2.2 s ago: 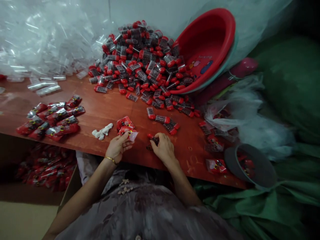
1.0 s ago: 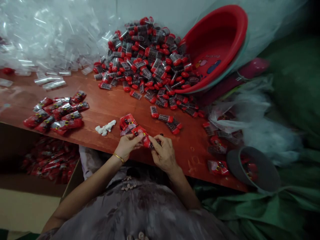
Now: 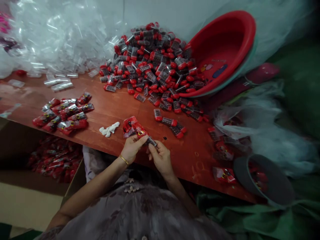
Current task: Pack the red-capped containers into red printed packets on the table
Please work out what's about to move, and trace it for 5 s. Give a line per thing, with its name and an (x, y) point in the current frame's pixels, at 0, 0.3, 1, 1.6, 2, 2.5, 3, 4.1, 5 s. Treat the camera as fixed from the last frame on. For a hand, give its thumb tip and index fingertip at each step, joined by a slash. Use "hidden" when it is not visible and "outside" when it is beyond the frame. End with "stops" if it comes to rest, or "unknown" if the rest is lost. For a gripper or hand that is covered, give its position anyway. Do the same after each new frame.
red-capped clear container: (150, 141) (147, 140) (142, 138) (146, 138) (148, 136) (154, 139) (159, 142) hidden hidden
red-capped clear container: (158, 115) (158, 115) (158, 115) (158, 115) (158, 115) (158, 115) (158, 115) (158, 124) (160, 130)
red printed packet: (142, 133) (138, 132) (134, 132) (140, 130) (140, 129) (148, 132) (158, 142) hidden hidden
left hand: (150, 136)/(147, 139) (146, 133)/(146, 135) (145, 135)/(148, 138) (140, 134)/(145, 139) (146, 137)/(144, 149) (152, 140)/(153, 138) (155, 146)/(157, 140) (106, 125)/(102, 122) (134, 127)/(134, 124)
right hand: (150, 145)/(148, 145) (147, 143)/(146, 144) (142, 142)/(141, 149) (145, 143)/(143, 147) (148, 142)/(146, 145) (155, 144)/(154, 138) (159, 145)/(155, 143) (150, 132)/(155, 122) (148, 137)/(148, 131)

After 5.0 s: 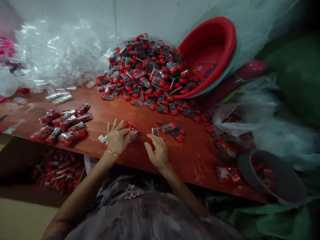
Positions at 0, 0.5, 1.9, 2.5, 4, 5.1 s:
red-capped clear container: (155, 133) (155, 133) (152, 151) (150, 145) (142, 143) hidden
red-capped clear container: (169, 127) (169, 127) (169, 127) (169, 127) (169, 127) (162, 136)
red printed packet: (130, 131) (136, 134) (143, 140) (140, 139) (134, 137) hidden
left hand: (131, 133)/(131, 130) (139, 138)/(137, 138) (146, 141)/(144, 138) (147, 142)/(146, 143) (142, 138)/(146, 141) (123, 128)/(122, 124)
right hand: (146, 142)/(145, 135) (141, 138)/(138, 143) (153, 152)/(151, 154) (149, 146)/(148, 150) (144, 146)/(142, 148) (153, 147)/(153, 141)

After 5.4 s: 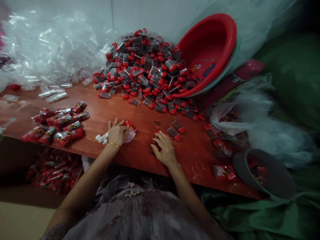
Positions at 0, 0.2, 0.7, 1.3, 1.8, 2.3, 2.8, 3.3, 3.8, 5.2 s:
red-capped clear container: (161, 136) (159, 138) (161, 138) (159, 138) (160, 158) (158, 159) (151, 150) (147, 147) (146, 144) (141, 145)
red printed packet: (129, 129) (129, 130) (134, 135) (138, 134) (143, 139) (147, 147) (144, 141) (139, 139) (141, 137) (135, 136)
left hand: (129, 129)/(130, 128) (131, 130)/(130, 128) (139, 139)/(138, 138) (140, 133)/(138, 137) (146, 140)/(143, 142) (150, 146)/(149, 145) (150, 145)/(148, 145) (149, 142)/(147, 141) (146, 144)/(148, 150) (142, 139)/(145, 140)
right hand: (153, 145)/(153, 140) (151, 143)/(150, 138) (142, 137)/(138, 142) (159, 140)/(161, 138) (163, 161)/(158, 161) (162, 157)/(158, 161) (156, 153)/(153, 157) (148, 151)/(146, 156) (150, 148)/(147, 154) (141, 149)/(139, 153)

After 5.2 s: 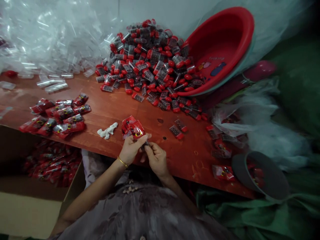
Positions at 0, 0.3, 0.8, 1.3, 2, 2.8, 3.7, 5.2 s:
red-capped clear container: (177, 132) (177, 132) (177, 132) (175, 131) (168, 132) (169, 132) (180, 132) (163, 152)
red printed packet: (139, 132) (140, 133) (142, 133) (63, 118) hidden hidden hidden hidden
red printed packet: hidden hidden hidden hidden hidden (131, 125) (142, 132) (153, 141)
left hand: (147, 136)/(149, 136) (149, 140)/(152, 140) (148, 139)/(145, 148) (64, 120)/(77, 120) (111, 128)/(107, 128) (130, 124)/(131, 123) (146, 131)/(141, 131) (157, 142)/(154, 139)
right hand: (145, 146)/(142, 149) (145, 146)/(142, 148) (146, 142)/(145, 147) (166, 131)/(169, 127) (164, 135)/(166, 129) (166, 134)/(168, 129) (160, 129)/(162, 126) (166, 154)/(165, 151)

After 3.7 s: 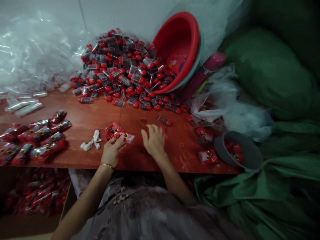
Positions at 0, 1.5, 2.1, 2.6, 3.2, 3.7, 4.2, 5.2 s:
red-capped clear container: (161, 129) (146, 154) (143, 145) (133, 143) (125, 144) hidden hidden hidden
red-capped clear container: (165, 121) (165, 121) (165, 121) (165, 121) (165, 121) (162, 120) (154, 138) (154, 137)
red printed packet: (123, 137) (134, 144) (135, 136) (125, 137) (118, 137) (53, 132) (40, 137) (40, 137)
left hand: (126, 136)/(123, 137) (136, 144)/(136, 141) (138, 143)/(139, 143) (134, 138)/(134, 140) (128, 139)/(129, 142) (57, 128)/(68, 129) (98, 136)/(99, 134) unknown
right hand: (142, 131)/(144, 127) (150, 154)/(149, 151) (147, 146)/(146, 146) (136, 145)/(136, 145) (130, 147)/(131, 146) (154, 122)/(158, 117) (149, 142)/(149, 141) (129, 133)/(127, 140)

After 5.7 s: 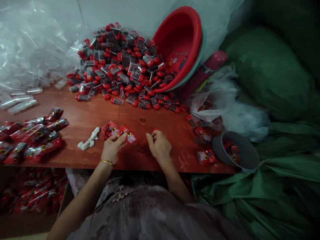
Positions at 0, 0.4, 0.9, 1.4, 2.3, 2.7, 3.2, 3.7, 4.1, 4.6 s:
red-capped clear container: (155, 135) (154, 137) (145, 155) (142, 157) (141, 148) (140, 144) (137, 145) (131, 143) stops
red printed packet: (127, 134) (127, 135) (131, 141) (132, 145) (135, 140) (136, 134) (132, 134) (127, 132) (123, 135) (125, 135)
left hand: (128, 134)/(122, 139) (128, 133)/(126, 136) (132, 140)/(131, 140) (133, 143)/(133, 142) (139, 146)/(134, 145) (136, 143)/(136, 146) (134, 141)/(134, 142) (129, 139)/(132, 140) (128, 138)/(130, 141) (134, 139)/(136, 140)
right hand: (146, 134)/(150, 134) (155, 141)/(157, 133) (150, 152)/(146, 151) (148, 156)/(144, 153) (148, 148)/(146, 145) (148, 146)/(146, 143) (145, 146)/(142, 143) (139, 143)/(139, 142) (135, 143)/(135, 142) (135, 147)/(131, 146)

